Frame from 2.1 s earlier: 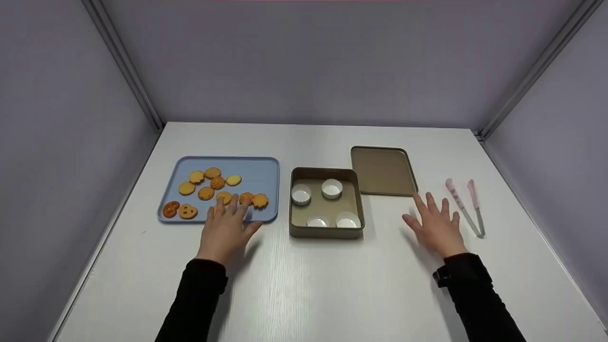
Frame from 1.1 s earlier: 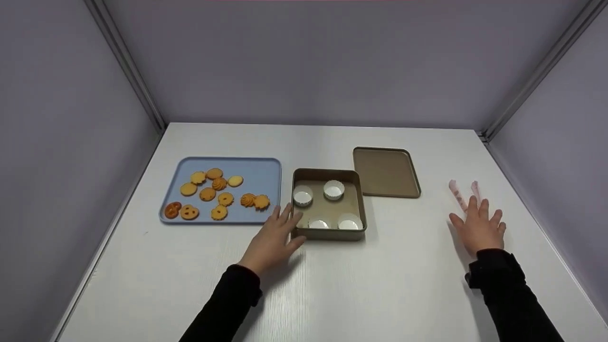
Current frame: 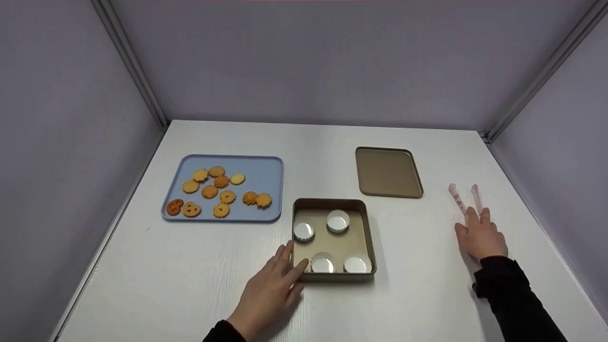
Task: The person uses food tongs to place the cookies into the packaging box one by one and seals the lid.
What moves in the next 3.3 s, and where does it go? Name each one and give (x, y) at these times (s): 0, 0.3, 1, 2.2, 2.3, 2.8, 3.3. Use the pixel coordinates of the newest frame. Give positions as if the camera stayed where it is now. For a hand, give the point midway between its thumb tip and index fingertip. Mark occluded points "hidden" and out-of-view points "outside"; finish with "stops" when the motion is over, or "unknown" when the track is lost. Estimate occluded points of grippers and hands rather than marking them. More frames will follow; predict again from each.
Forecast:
square gold tin box: (333, 238) (337, 256) (336, 270) stops
pink food tongs: (472, 209) (471, 208) (470, 208) (462, 189) (461, 189) (452, 193) (424, 201)
white paper cup liner: (338, 221) (342, 235) (340, 248) stops
white paper cup liner: (304, 232) (306, 245) (303, 258) stops
left hand: (303, 273) (306, 293) (297, 288) (177, 207) (178, 208) (187, 209) (185, 209)
right hand: (463, 216) (470, 214) (477, 214) (467, 196) (466, 195) (460, 199) (436, 205)

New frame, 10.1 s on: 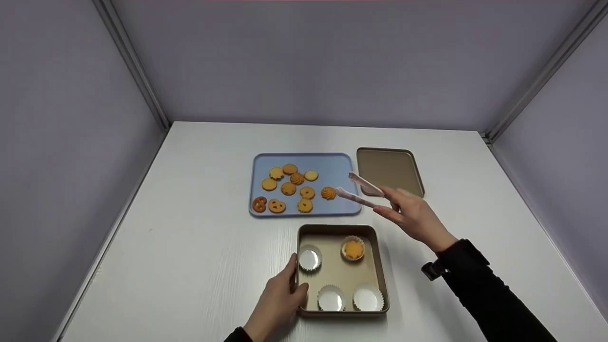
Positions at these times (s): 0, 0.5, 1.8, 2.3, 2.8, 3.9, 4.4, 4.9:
pink food tongs: (370, 197) (355, 199) (357, 198) (362, 201) (359, 217) (341, 256) (347, 246) (352, 242)
swirled orange-brown cookie: (329, 193) (329, 193) (333, 188) (335, 190) (327, 209) (311, 257) (319, 245) (322, 244)
white paper cup liner: (310, 258) (310, 258) (310, 258) (310, 258) (310, 258) (310, 257) (320, 244) (324, 242)
right hand: (375, 200) (359, 203) (362, 202) (370, 206) (368, 223) (348, 258) (353, 249) (356, 246)

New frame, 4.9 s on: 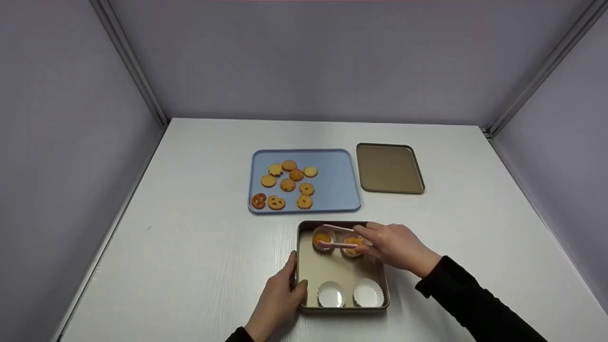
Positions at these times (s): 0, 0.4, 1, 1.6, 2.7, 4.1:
pink food tongs: (351, 238) (355, 233) (343, 204) (326, 203) (327, 202) (337, 198)
right hand: (356, 242) (360, 236) (350, 210) (331, 208) (330, 206) (341, 202)

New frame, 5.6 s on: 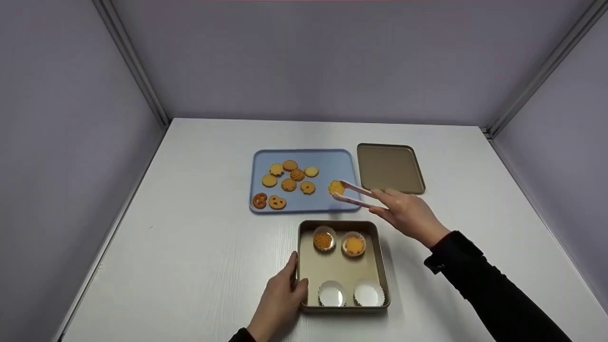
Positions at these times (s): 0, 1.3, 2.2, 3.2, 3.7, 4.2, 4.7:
pink food tongs: (364, 199) (393, 246) (402, 278) (390, 280) stops
scalloped cookie with centre hole: (336, 188) (357, 235) (368, 280) (362, 288) stops
right hand: (370, 203) (403, 251) (415, 285) (398, 286) stops

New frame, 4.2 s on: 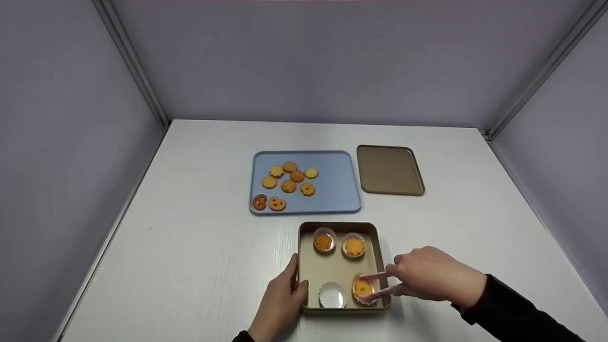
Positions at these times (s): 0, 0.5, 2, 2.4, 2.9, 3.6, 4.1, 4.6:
pink food tongs: (388, 283) (387, 281) (385, 272) (382, 263) (378, 249) (375, 231) (368, 220) (358, 210)
right hand: (395, 289) (396, 287) (393, 278) (390, 267) (385, 254) (381, 234) (374, 223) (364, 212)

